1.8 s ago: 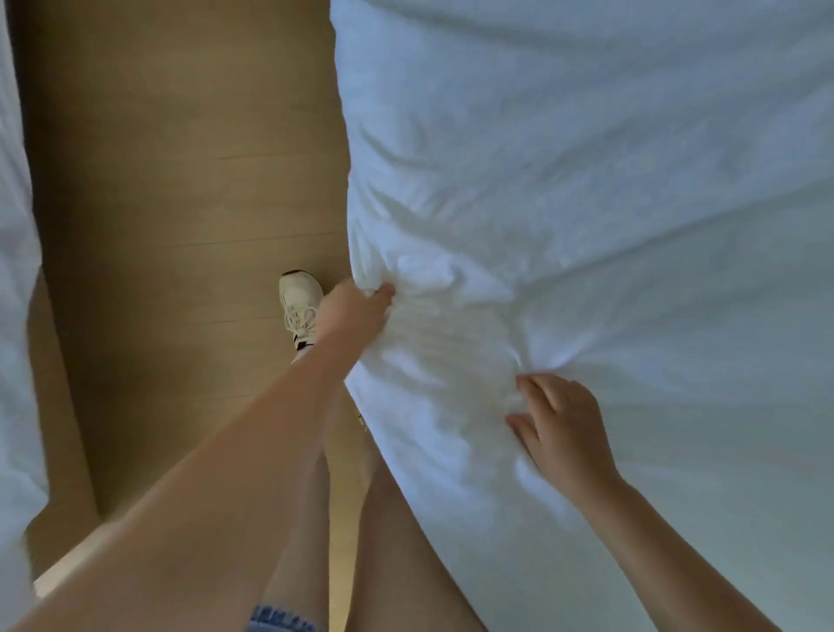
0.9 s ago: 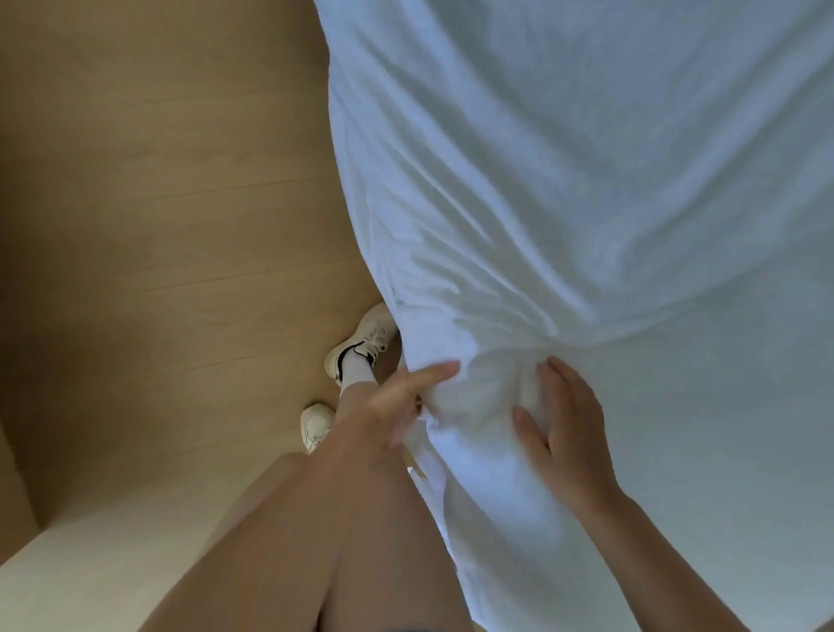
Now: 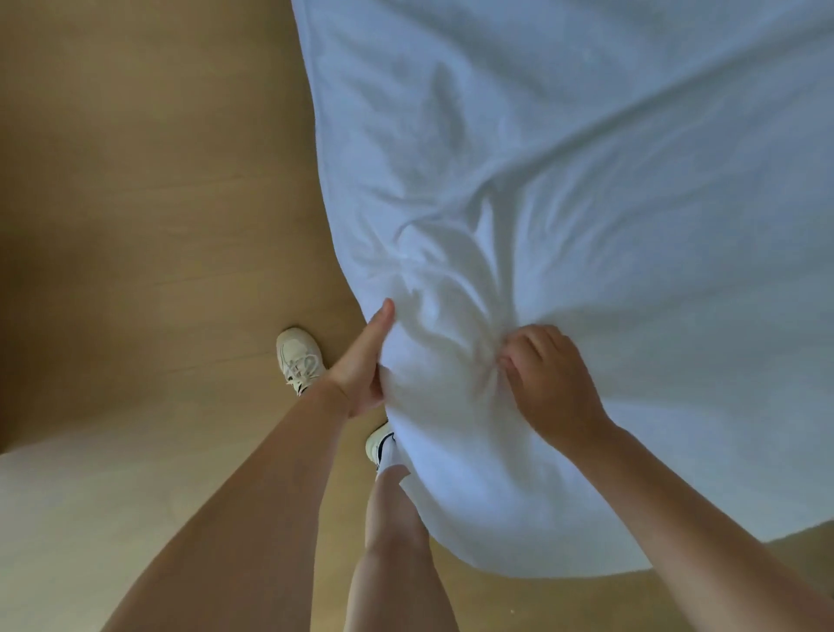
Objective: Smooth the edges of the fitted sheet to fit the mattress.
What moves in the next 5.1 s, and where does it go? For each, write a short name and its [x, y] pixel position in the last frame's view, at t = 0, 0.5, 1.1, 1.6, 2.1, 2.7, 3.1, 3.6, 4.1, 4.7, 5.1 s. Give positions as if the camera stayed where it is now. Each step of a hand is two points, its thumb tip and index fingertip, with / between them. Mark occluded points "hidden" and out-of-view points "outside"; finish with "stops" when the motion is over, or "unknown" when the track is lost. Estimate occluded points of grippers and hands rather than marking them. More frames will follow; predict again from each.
white bed sheet: [580, 261] [617, 307] [588, 326] [595, 364] [599, 400] [600, 430] [614, 440] [634, 431] [650, 444] [623, 423] [573, 419]
left hand: [400, 299]/[430, 306] [460, 408]/[475, 399] [416, 413]/[395, 412] [443, 484]/[421, 455] [466, 549]/[455, 513] [435, 510]/[402, 518] [544, 533]/[554, 544] [556, 515]/[550, 503] [556, 558]/[551, 542] [478, 507]/[480, 493] [451, 513]/[451, 508]
right hand: [512, 349]/[515, 358] [550, 402]/[552, 407] [503, 473]/[491, 431] [554, 472]/[556, 481] [564, 507]/[560, 489] [626, 522]/[655, 500] [691, 504]/[681, 544] [728, 499]/[677, 474] [712, 524]/[689, 516] [720, 490]/[684, 465] [638, 481]/[604, 477]

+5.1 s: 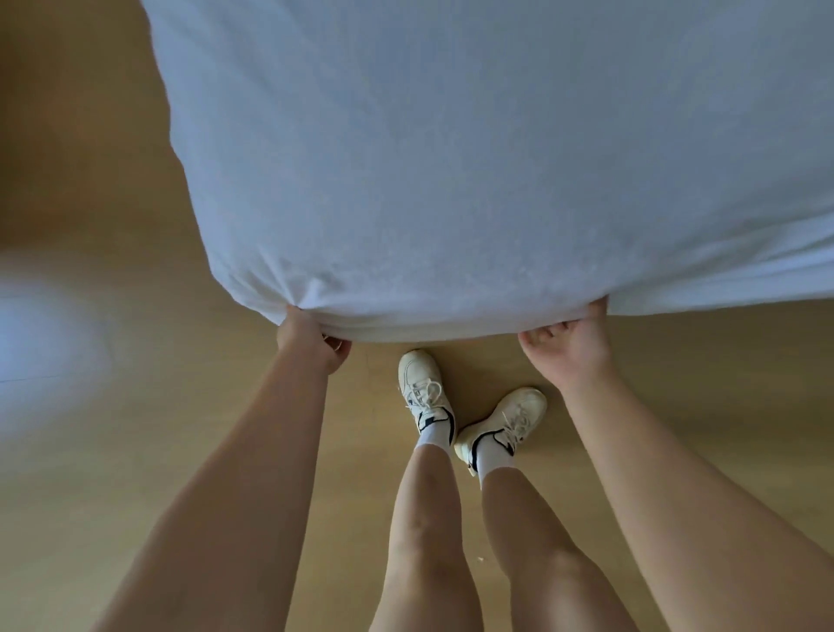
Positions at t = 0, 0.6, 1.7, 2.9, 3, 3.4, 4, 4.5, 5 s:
white bed sheet: [489, 156] [463, 168] [769, 101] outside outside outside outside outside outside
left hand: [312, 291]/[321, 297] [269, 315]/[290, 315] [722, 262]/[696, 291] outside outside outside outside outside outside
right hand: [598, 281]/[549, 283] [539, 300]/[500, 300] outside outside outside outside outside outside outside

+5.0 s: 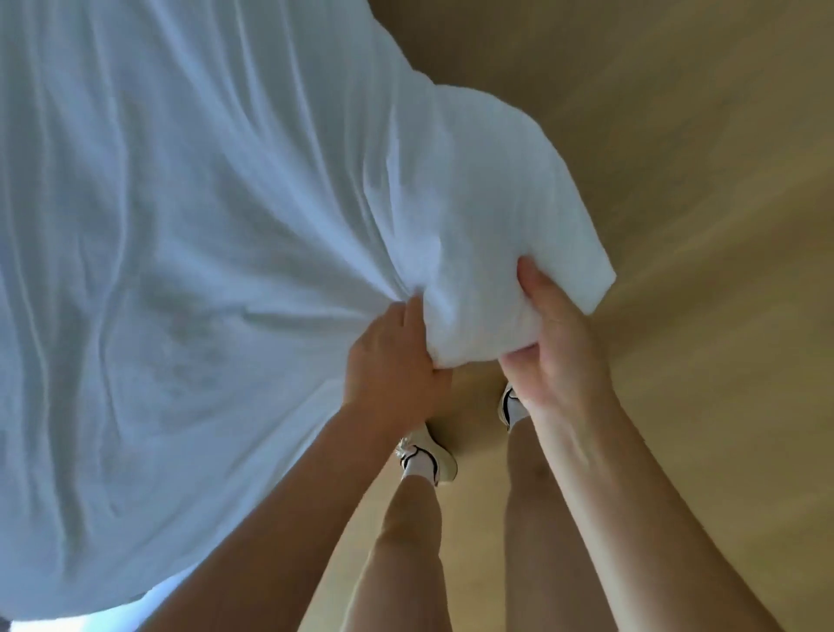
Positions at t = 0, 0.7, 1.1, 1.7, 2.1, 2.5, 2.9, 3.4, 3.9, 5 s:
white bed sheet: [248, 254] [239, 184] [181, 132] [175, 133] [177, 131] outside outside outside [72, 123] [86, 362]
left hand: [441, 356]/[415, 307] [475, 280]/[437, 265] [503, 238]/[477, 243] [342, 93]/[340, 76] [346, 90]/[328, 59] outside outside outside [105, 138]/[121, 212] [217, 430]/[171, 456]
right hand: [512, 267]/[505, 247] [551, 307]/[531, 312] [459, 132]/[473, 156] [418, 117]/[419, 117] [326, 0]/[342, 35] outside outside outside [22, 88]/outside [171, 323]/[145, 294]

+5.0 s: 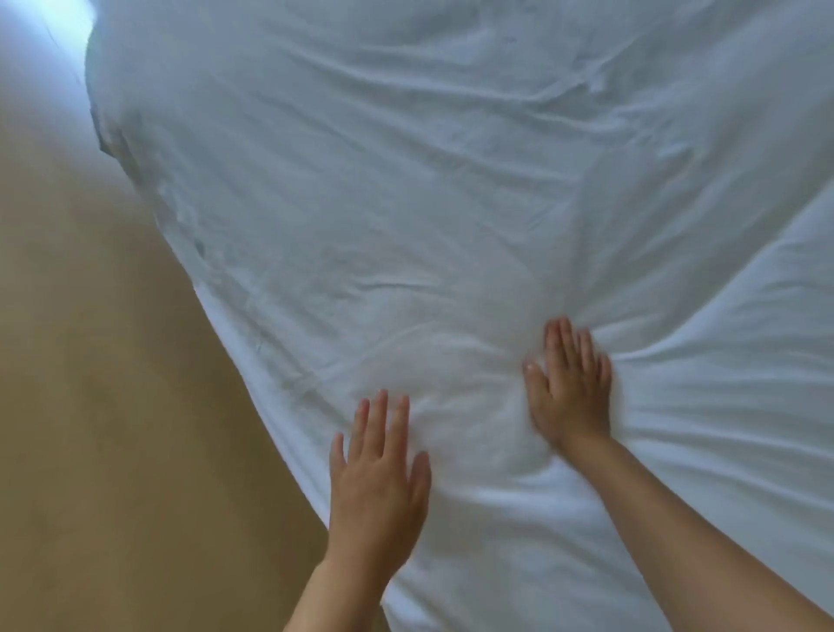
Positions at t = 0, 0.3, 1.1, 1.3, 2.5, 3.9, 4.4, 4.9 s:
white bed sheet: [508, 274] [506, 235] [470, 206] [381, 171] [366, 173] [528, 391] [571, 423] [603, 393]
left hand: [420, 441]/[394, 388] [492, 305]/[501, 255] [352, 148]/[372, 136] [219, 62]/[232, 52] [232, 15]/outside [435, 521]/[494, 516] outside outside
right hand: [531, 355]/[556, 318] [505, 342]/[533, 313] [440, 186]/[489, 197] [259, 83]/[300, 86] [284, 47]/[317, 32] outside outside outside

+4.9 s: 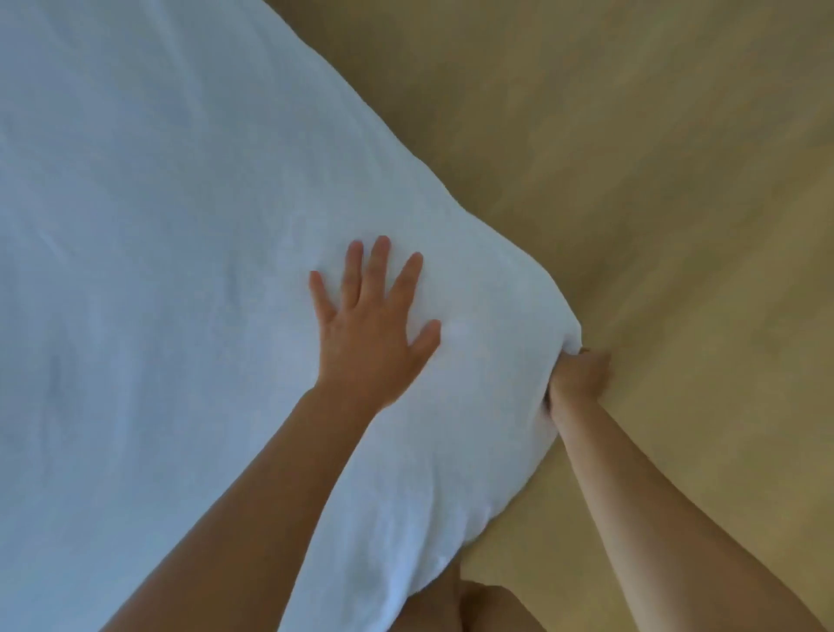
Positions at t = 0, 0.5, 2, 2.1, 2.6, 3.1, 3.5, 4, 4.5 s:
white bed sheet: [228, 319] [227, 303] outside outside outside outside outside outside outside
left hand: [438, 316]/[414, 251] [400, 253]/[362, 233] outside outside outside outside outside outside outside
right hand: [554, 350]/[566, 351] [434, 157]/[453, 199] outside outside outside outside outside outside outside

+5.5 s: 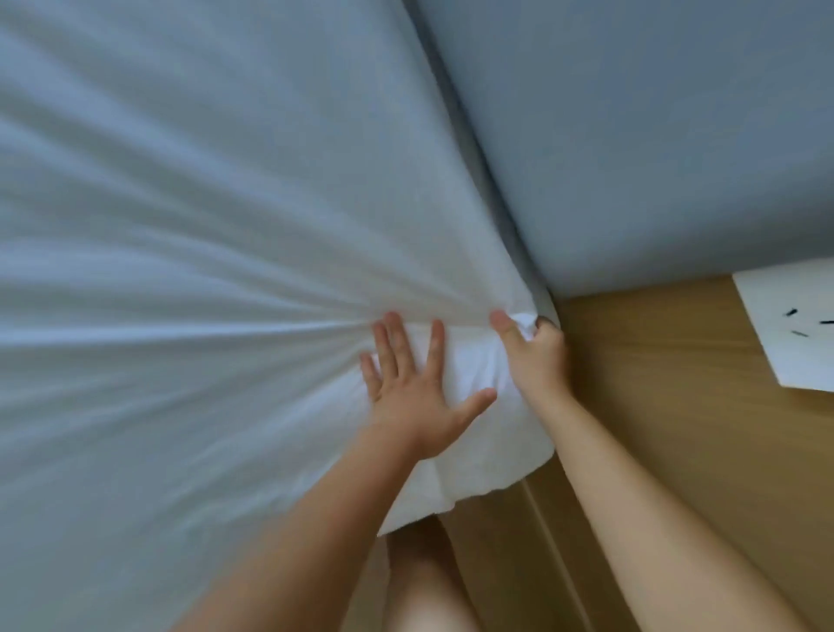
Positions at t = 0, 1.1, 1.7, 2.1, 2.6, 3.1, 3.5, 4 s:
white bed sheet: [241, 280] outside [130, 49] [258, 231] [302, 345] [142, 391] outside outside
left hand: [490, 382]/[430, 312] [268, 12]/outside [369, 171]/[358, 132] [473, 394]/[461, 329] [446, 494]/[465, 407] [147, 614]/[195, 552] outside outside
right hand: [488, 312]/[503, 330] outside [409, 169]/[411, 181] [478, 356]/[464, 345] [514, 403]/[498, 392] [247, 428]/[275, 367] outside outside

